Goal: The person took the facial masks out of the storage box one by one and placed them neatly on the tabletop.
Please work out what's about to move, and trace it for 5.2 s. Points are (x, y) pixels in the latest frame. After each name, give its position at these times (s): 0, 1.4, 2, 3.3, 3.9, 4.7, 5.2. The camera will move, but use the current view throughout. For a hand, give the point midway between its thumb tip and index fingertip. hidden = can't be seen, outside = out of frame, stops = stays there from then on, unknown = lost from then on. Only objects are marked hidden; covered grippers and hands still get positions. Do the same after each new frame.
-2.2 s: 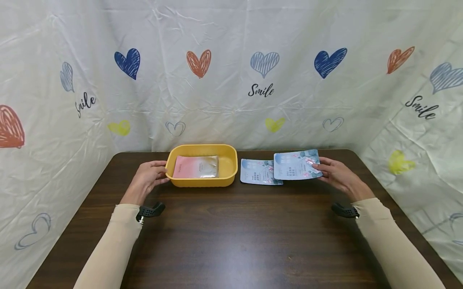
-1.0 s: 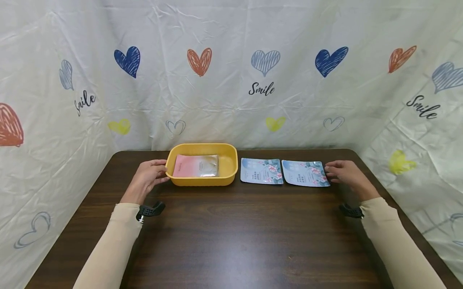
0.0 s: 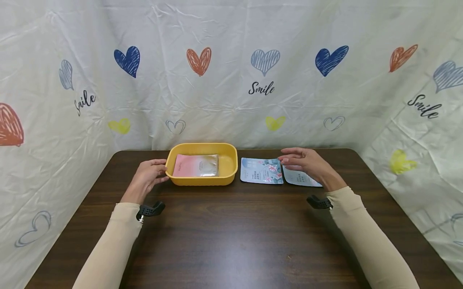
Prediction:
right hand: (289, 156) (239, 150) (225, 152) (211, 160) (216, 155) (215, 154) (211, 161)

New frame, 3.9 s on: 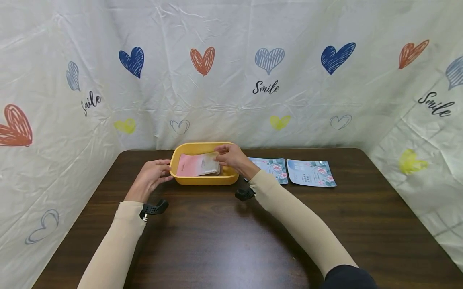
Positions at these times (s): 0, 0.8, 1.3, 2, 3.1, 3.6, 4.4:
pink and silver facial mask packet: (199, 164) (199, 162) (197, 162) (200, 160) (223, 156) (234, 157) (251, 165)
right hand: (220, 155) (219, 153) (214, 161) (222, 155) (249, 152) (262, 154) (282, 161)

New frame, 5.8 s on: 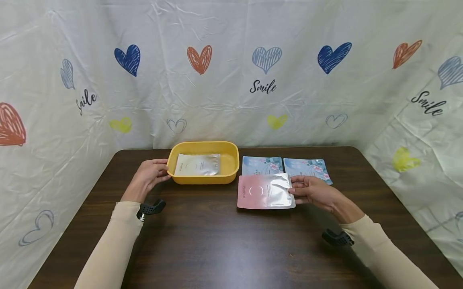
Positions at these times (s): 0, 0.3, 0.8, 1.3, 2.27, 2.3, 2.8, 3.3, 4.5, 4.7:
pink and silver facial mask packet: (265, 192) (266, 196) (265, 198) (258, 199) stops
right hand: (295, 186) (295, 191) (296, 193) (294, 181) (269, 163) (268, 163) (253, 158) (240, 155) (223, 151) (221, 152)

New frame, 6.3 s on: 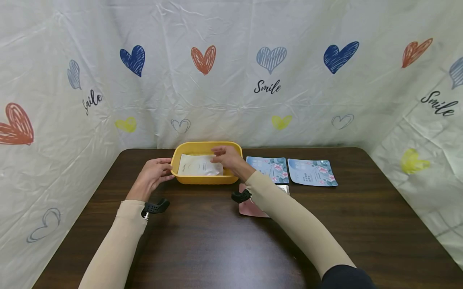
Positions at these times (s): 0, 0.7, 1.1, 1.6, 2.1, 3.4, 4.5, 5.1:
cream and silver facial mask packet: (201, 165) (200, 163) (201, 162) (202, 161) (204, 159) (226, 157) (255, 162) (270, 169)
right hand: (216, 155) (222, 152) (222, 155) (221, 157) (226, 153) (253, 153) (283, 159) (299, 166)

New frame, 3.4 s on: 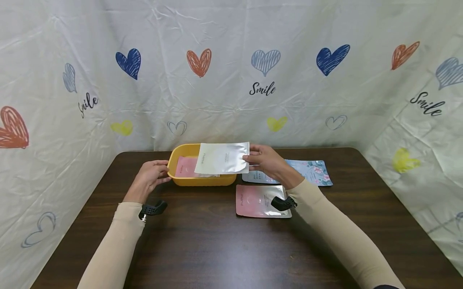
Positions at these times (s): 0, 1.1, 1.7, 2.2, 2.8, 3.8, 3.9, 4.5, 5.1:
cream and silver facial mask packet: (223, 158) (251, 163) (266, 169) (277, 176) (288, 181) (308, 190) (310, 191) (318, 198) (314, 200)
right hand: (249, 153) (278, 159) (294, 166) (306, 172) (320, 176) (339, 186) (340, 187) (347, 193) (349, 195)

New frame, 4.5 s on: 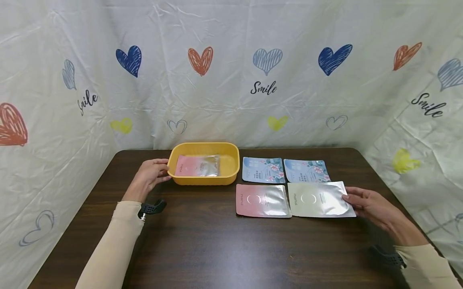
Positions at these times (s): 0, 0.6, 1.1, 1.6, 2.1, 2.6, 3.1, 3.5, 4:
cream and silver facial mask packet: (320, 199) (316, 201) (311, 199) stops
right hand: (348, 193) (349, 195) (341, 182) (315, 169) (295, 160) (277, 155) (265, 153) (256, 152) (247, 152)

